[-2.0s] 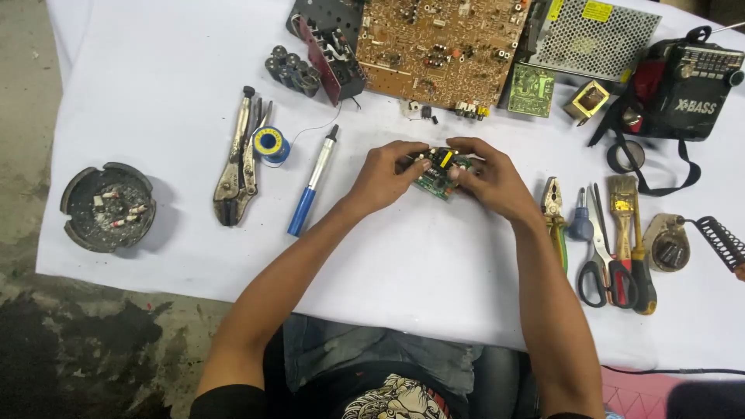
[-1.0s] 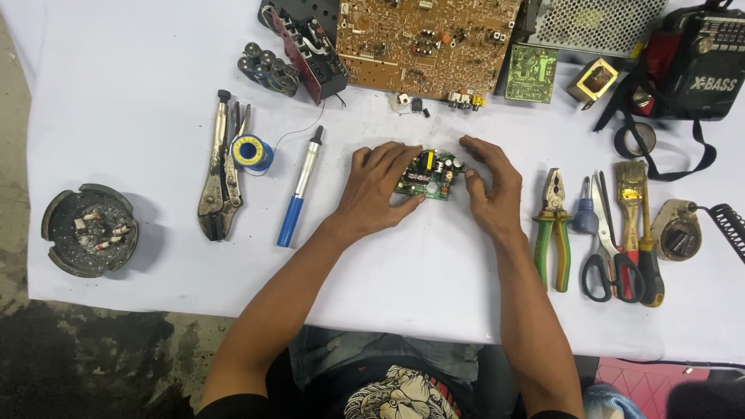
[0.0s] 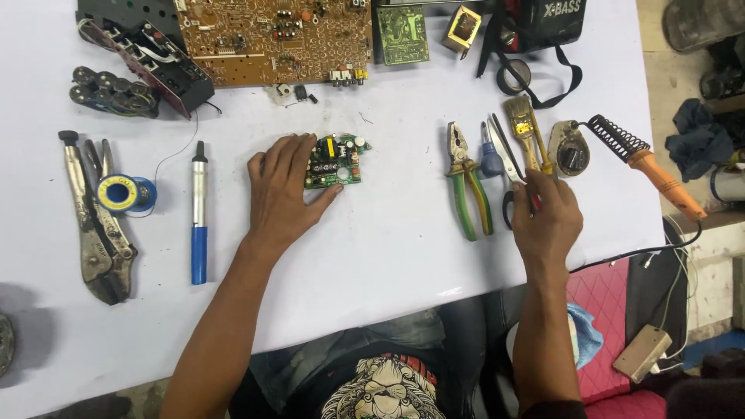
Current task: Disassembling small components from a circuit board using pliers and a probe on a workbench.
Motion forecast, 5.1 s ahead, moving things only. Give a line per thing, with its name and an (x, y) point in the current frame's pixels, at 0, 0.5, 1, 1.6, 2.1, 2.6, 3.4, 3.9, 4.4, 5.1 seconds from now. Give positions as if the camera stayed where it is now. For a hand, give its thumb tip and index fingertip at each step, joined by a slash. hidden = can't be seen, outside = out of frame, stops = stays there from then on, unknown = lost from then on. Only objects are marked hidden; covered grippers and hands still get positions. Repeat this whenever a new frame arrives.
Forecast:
green-handled pliers: (463, 172) (463, 172) (462, 170) (450, 212) (381, 233) (395, 207) (390, 221) (415, 175) stops
left hand: (341, 186)/(314, 137) (340, 185)/(314, 137) (339, 186)/(311, 135) (338, 186)/(312, 140) (373, 216)/(376, 203) (372, 199)/(371, 192) (370, 211)/(376, 202) (295, 198)/(277, 177) (223, 223)/(175, 208) (133, 247)/(81, 246)
right hand: (519, 183)/(528, 170) (504, 190)/(516, 176) (453, 211)/(488, 176) (453, 267)/(435, 232) (402, 271)/(381, 235) (422, 223)/(407, 191) (489, 242)/(424, 235) (426, 206)/(414, 181) (420, 194)/(423, 169) (418, 193)/(416, 171)

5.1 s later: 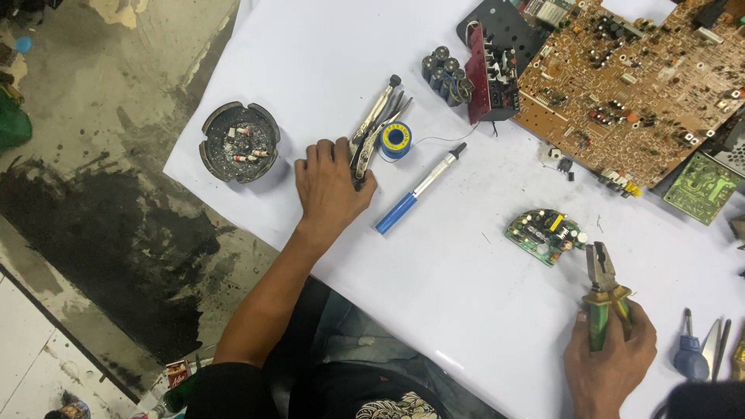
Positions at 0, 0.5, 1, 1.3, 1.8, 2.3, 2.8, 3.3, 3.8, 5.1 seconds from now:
green-handled pliers: (607, 298) (604, 297) (601, 295) (598, 294) (598, 293) (598, 291) (603, 300) (563, 286) (576, 273) (592, 297)
blue and silver pen-shaped probe: (420, 189) (420, 189) (420, 189) (420, 189) (420, 189) (420, 189) (438, 205) (499, 261) (521, 245) (517, 257)
metal locking pliers: (368, 133) (362, 125) (368, 121) (368, 111) (365, 109) (363, 130) stops
left hand: (366, 172)/(345, 147) (358, 166)/(338, 139) (369, 147)/(343, 131) (367, 136)/(349, 127) (371, 136)/(351, 129) (428, 220)/(398, 183) (421, 217)/(423, 202) (478, 267)/(490, 251) (531, 272)/(542, 253) (532, 262)/(542, 246)
right hand: (586, 316)/(603, 298) (584, 315)/(603, 299) (582, 317)/(602, 298) (580, 316)/(600, 296) (579, 315)/(601, 295) (578, 315)/(603, 294) (587, 316)/(607, 309) (541, 304)/(555, 290) (548, 282)/(558, 268) (603, 325)/(602, 305)

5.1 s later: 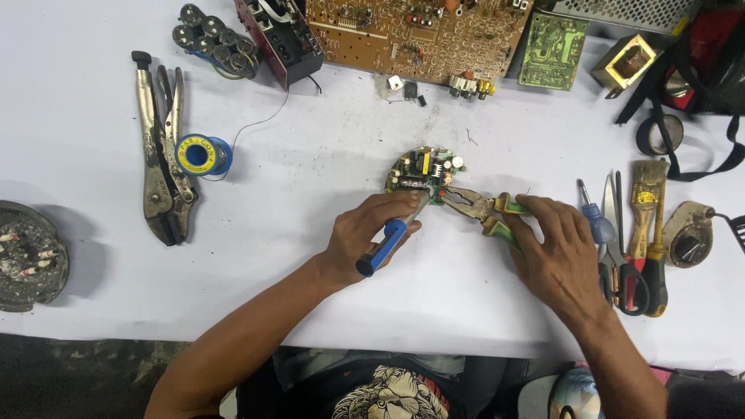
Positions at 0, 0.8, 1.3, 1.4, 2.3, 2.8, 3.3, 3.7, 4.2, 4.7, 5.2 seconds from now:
blue and silver pen-shaped probe: (396, 232) (398, 234) (391, 234) (384, 237) (378, 229) (372, 201) (386, 155) (392, 160) (393, 163) (394, 160) (395, 167)
left hand: (415, 224)/(414, 207) (422, 227)/(421, 211) (418, 227)/(417, 210) (412, 227)/(408, 211) (404, 222)/(402, 206) (397, 198)/(399, 182) (404, 176)/(408, 155) (405, 176)/(408, 159) stops
right hand: (513, 233)/(505, 217) (509, 246)/(509, 236) (511, 241)/(511, 234) (511, 247)/(508, 235) (511, 252)/(507, 236) (510, 255)/(507, 236) (514, 258)/(504, 233) (507, 253)/(499, 229) (515, 235)/(500, 224) (515, 239)/(508, 235) (514, 234)/(509, 235)

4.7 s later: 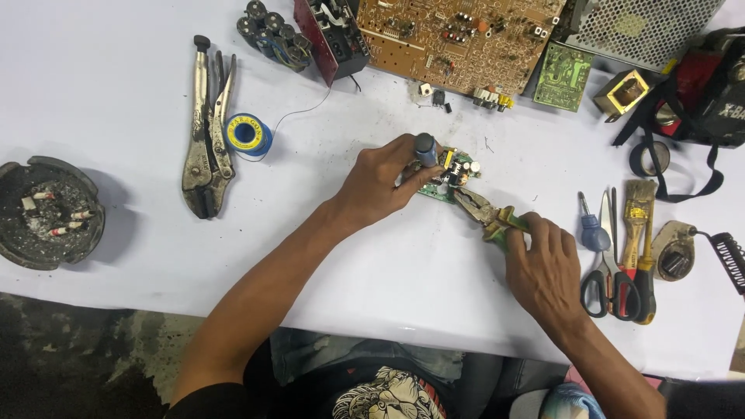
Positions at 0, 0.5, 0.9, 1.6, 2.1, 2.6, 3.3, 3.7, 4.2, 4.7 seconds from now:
green-handled pliers: (498, 222) (497, 220) (499, 221) (518, 183) (516, 187) (516, 186) (511, 166) (518, 155) (512, 163) (512, 167)
blue and silver pen-shaped probe: (426, 154) (426, 160) (421, 153) (425, 160) (421, 171) (421, 181) (415, 180) (418, 188) (413, 190) (413, 171)
left hand: (440, 170)/(435, 152) (438, 172)/(437, 154) (435, 170)/(435, 150) (435, 170)/(434, 153) (435, 176)/(435, 162) (427, 177)/(430, 165) (430, 181)/(426, 166) (432, 184)/(431, 170) (434, 182)/(426, 166) (429, 174)/(425, 156)
right hand: (521, 242)/(515, 237) (521, 236)/(517, 237) (522, 255)/(513, 235) (547, 198)/(534, 183) (544, 212)/(537, 199) (544, 217)/(532, 189) (538, 183)/(525, 164) (544, 172)/(530, 151) (545, 182)/(526, 159) (543, 189)/(522, 164)

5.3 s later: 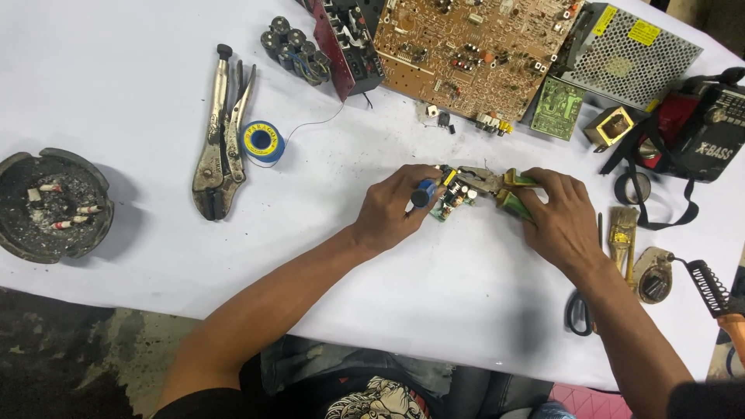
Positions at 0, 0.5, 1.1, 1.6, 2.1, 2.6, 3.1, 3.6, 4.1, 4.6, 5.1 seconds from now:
green-handled pliers: (506, 189) (507, 182) (499, 214) (474, 227) (477, 226) (474, 220) (468, 229) (471, 222) (493, 236) (498, 229) (505, 217)
blue and silver pen-shaped probe: (424, 192) (420, 193) (416, 189) (426, 172) (432, 173) (437, 173) (434, 167) (432, 172) (438, 172) (433, 201) (428, 206)
left hand: (440, 191)/(439, 176) (439, 189)/(437, 178) (438, 184)/(434, 174) (440, 185)/(435, 171) (440, 189)/(434, 175) (443, 188)/(437, 172) (442, 185)/(436, 171) (444, 186)/(435, 172) (446, 189)/(434, 177) (446, 203)/(449, 190) (443, 206)/(440, 192)
right hand: (527, 205)/(518, 194) (535, 194)/(525, 192) (521, 245)/(511, 222) (494, 241)/(485, 229) (512, 235)/(497, 238) (497, 223)/(493, 229) (491, 243)/(485, 244) (497, 229)/(491, 234) (504, 252)/(501, 237) (524, 243)/(512, 232) (537, 221)/(531, 213)

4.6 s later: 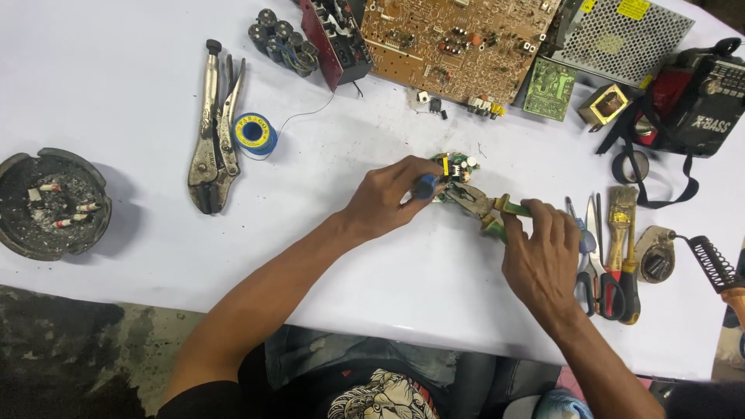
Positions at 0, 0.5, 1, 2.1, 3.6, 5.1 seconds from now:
green-handled pliers: (494, 213) (499, 200) (498, 198) (518, 187) (498, 182) (519, 175)
blue and silver pen-shaped probe: (426, 186) (421, 191) (421, 192) (426, 196) (429, 205) (416, 202)
left hand: (438, 188)/(441, 174) (436, 191)/(432, 177) (432, 193)/(433, 176) (413, 191)/(434, 177) (440, 192)/(436, 180) (438, 188)/(431, 173)
right hand: (520, 226)/(508, 216) (530, 201)/(525, 194) (528, 198)/(532, 204) (551, 197)/(547, 182) (522, 185)/(528, 191) (567, 201)/(538, 173)

